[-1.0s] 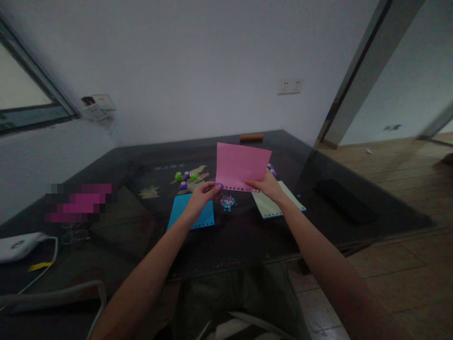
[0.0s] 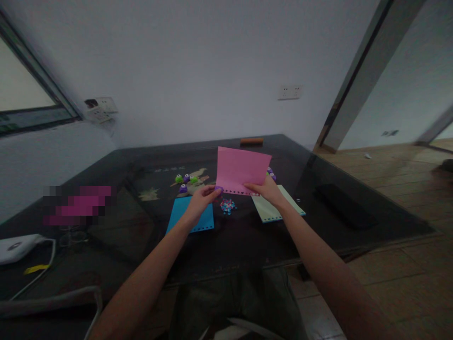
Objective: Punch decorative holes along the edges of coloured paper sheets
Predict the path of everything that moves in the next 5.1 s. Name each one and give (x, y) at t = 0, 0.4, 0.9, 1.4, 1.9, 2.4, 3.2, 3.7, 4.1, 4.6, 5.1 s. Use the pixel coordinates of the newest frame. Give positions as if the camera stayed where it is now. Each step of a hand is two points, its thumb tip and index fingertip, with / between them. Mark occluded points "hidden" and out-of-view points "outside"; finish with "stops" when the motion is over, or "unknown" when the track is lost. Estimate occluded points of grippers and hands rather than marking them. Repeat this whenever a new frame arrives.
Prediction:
purple craft punch: (218, 190) (219, 189) (219, 189) (218, 189) (218, 189) (220, 191) (224, 194) (226, 195) (226, 197) (225, 200) (221, 202)
left hand: (222, 190)/(223, 189) (222, 190)/(223, 189) (221, 190)/(223, 187) (221, 189)/(223, 188) (220, 190)/(223, 187) (222, 191)/(226, 188) (227, 193)/(229, 191) (229, 197)/(230, 192) (230, 202)/(230, 194) (227, 206)/(227, 193) (219, 205)/(228, 194)

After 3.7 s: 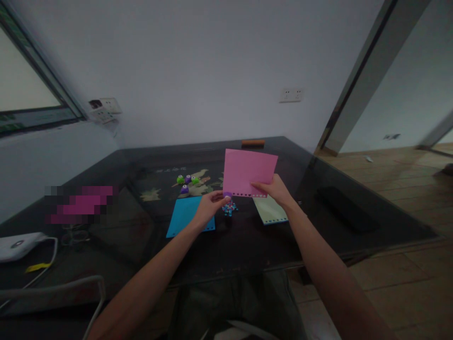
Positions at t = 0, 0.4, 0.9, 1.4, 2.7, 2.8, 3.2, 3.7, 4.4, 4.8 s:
light pink paper sheet: (248, 173) (251, 172) (252, 171) (251, 171) (250, 171) (250, 171) (250, 171) (252, 170) (288, 160) (298, 168)
purple craft punch: (227, 196) (227, 198) (226, 201) (222, 203) (219, 202) (219, 203) (221, 204) (215, 198) (225, 192) (239, 180)
left hand: (231, 198)/(231, 193) (232, 204)/(231, 196) (228, 207)/(228, 194) (220, 206)/(230, 196) (226, 201)/(228, 203) (227, 203)/(229, 204) (226, 208)/(230, 204) (221, 200)/(222, 191) (229, 198)/(228, 189) (242, 186)/(242, 179)
right hand: (253, 184)/(253, 176) (254, 183)/(254, 175) (254, 182)/(255, 176) (254, 182)/(255, 175) (254, 182)/(255, 176) (254, 182)/(255, 176) (254, 182)/(255, 176) (256, 179)/(257, 173) (287, 171)/(291, 165) (296, 179)/(299, 174)

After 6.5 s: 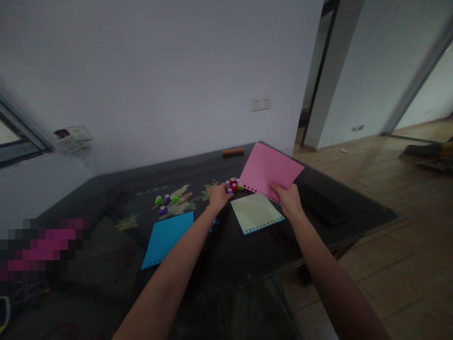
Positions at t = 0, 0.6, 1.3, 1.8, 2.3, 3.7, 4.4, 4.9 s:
light pink paper sheet: (270, 172) (267, 172) (238, 197) (243, 199) (254, 207) (253, 213) (248, 214) (248, 214)
purple craft punch: (229, 190) hidden hidden hidden (240, 190) stops
left hand: (232, 195)/(229, 189) (242, 191)/(240, 183) (225, 205)/(224, 208) (225, 205)/(228, 212) (233, 218)/(238, 213) (240, 224)/(244, 216) (251, 235)/(252, 220) (249, 233)/(252, 221)
right hand: (270, 183)/(273, 178) (268, 184)/(270, 179) (254, 197)/(252, 194) (261, 192)/(262, 188) (270, 199)/(271, 195) unknown

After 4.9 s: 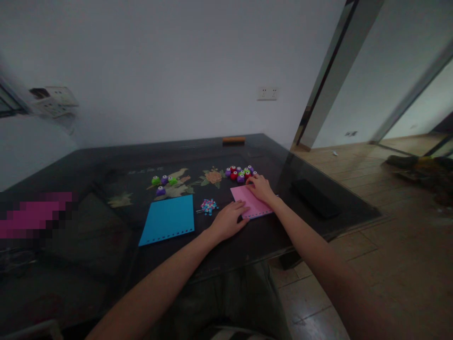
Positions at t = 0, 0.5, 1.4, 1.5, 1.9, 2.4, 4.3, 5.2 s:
blue paper sheet: (168, 218) (168, 218) (168, 218) (168, 218) (168, 218) (166, 217) (171, 189) (187, 187)
left hand: (248, 220)/(251, 209) (248, 220)/(251, 209) (199, 190)/(205, 186) (176, 190)/(181, 187) (158, 202)/(159, 199) (162, 210)/(163, 198) (154, 188)/(157, 194) (182, 199)/(179, 210)
right hand: (248, 185)/(247, 184) (248, 185)/(247, 185) (241, 177)/(239, 178) (232, 177)/(230, 178) (188, 198)/(187, 193) (182, 208)/(184, 195) (191, 187)/(191, 187) (209, 186)/(207, 183)

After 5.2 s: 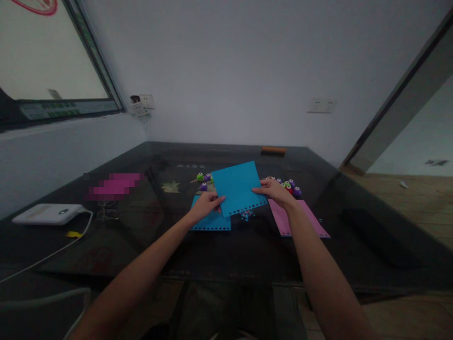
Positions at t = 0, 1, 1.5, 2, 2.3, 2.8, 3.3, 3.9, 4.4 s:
blue paper sheet: (239, 188) (234, 183) (202, 164) (178, 160) (179, 159) (204, 166) (239, 176) stops
purple craft punch: (204, 187) (204, 187) (204, 187) (203, 186) (204, 185) (230, 192) (258, 199) stops
left hand: (226, 198)/(221, 208) (225, 198)/(220, 209) (201, 180)/(198, 188) (185, 175)/(182, 180) (186, 175)/(184, 180) (206, 182)/(204, 188) (239, 191)/(239, 198) stops
right hand: (253, 191)/(249, 188) (254, 176)/(250, 185) unknown

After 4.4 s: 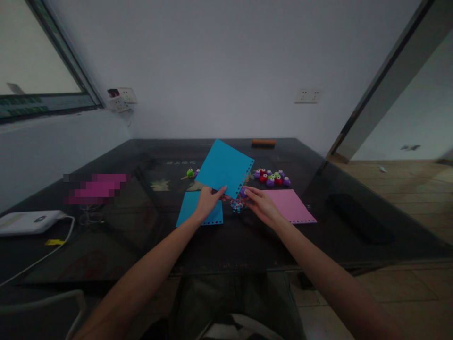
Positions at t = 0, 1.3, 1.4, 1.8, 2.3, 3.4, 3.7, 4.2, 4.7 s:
right hand: (246, 191)/(243, 188) (241, 197)/(241, 194) (240, 198)/(240, 196) stops

